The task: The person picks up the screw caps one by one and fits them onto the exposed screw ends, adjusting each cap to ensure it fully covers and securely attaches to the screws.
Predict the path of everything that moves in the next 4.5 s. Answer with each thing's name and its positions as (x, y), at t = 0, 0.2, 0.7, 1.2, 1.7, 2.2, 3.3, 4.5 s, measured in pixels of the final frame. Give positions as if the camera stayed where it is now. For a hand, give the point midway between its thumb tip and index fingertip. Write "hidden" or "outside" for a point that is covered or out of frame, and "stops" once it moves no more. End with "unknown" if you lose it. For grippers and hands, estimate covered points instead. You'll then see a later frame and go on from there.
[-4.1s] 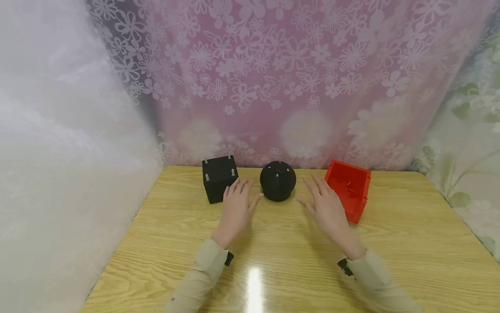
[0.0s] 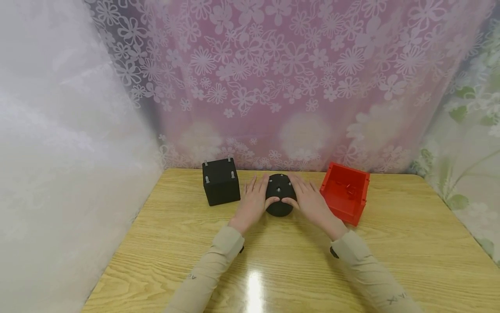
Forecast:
black cylinder with screws: (280, 195) (280, 196) (280, 197) (280, 198) (281, 200) (281, 203) (283, 208) (285, 212)
right hand: (290, 187) (291, 188) (291, 189) (292, 191) (292, 193) (292, 194) (294, 201) (295, 205)

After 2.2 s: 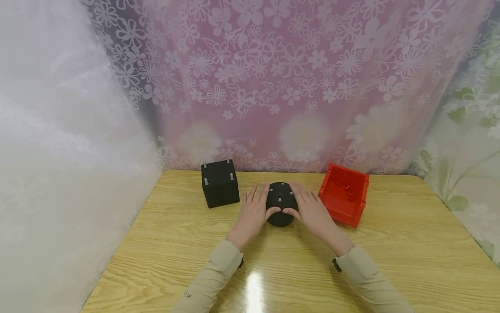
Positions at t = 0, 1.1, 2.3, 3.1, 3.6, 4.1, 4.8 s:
black cylinder with screws: (280, 204) (282, 210) (284, 214) stops
left hand: (279, 195) (280, 201) stops
right hand: (291, 196) (293, 202) (294, 207) (295, 207) (319, 185) (344, 181) (351, 194)

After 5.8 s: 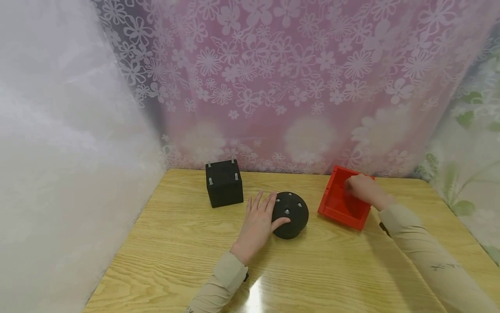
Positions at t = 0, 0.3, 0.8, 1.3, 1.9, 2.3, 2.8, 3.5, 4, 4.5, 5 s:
small red screw cap: hidden hidden hidden hidden hidden (318, 185) (304, 186) (293, 189) stops
right hand: (351, 192) (350, 190) (346, 186) (343, 181) (338, 180) (324, 180) (310, 181) (301, 185) (298, 186) (299, 187) (295, 190)

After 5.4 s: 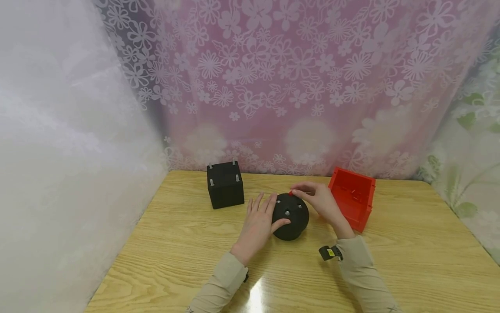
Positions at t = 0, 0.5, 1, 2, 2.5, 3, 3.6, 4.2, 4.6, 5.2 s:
right hand: (296, 189) (307, 178) (323, 172) (349, 188) (357, 187) (357, 190) (350, 193) (347, 181) (345, 175) (333, 183)

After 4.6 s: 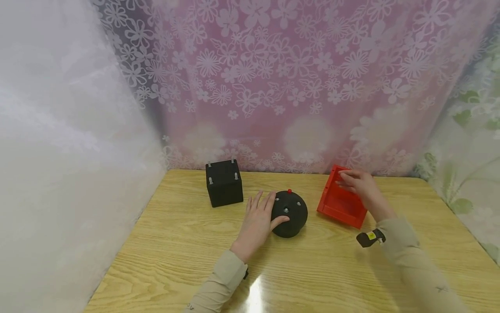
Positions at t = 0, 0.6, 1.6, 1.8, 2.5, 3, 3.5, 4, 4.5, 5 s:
small red screw cap: hidden (327, 184) (305, 196) (303, 198) (299, 202) stops
right hand: (343, 173) (331, 181) (312, 192) (310, 194) (306, 198) (304, 200) (305, 200) (320, 188) (337, 174) (350, 171)

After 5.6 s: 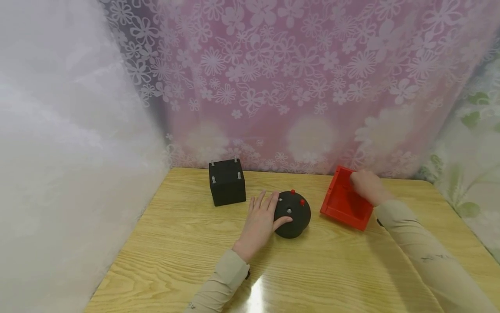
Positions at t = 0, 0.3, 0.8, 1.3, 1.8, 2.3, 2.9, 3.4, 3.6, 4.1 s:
small red screw cap: hidden hidden hidden hidden hidden (337, 177) (322, 178) (304, 178) (297, 180) (283, 189)
right hand: (360, 184) (360, 186) (362, 188) (358, 187) (347, 184) (341, 177) (327, 178) (311, 176) (303, 179) (290, 188)

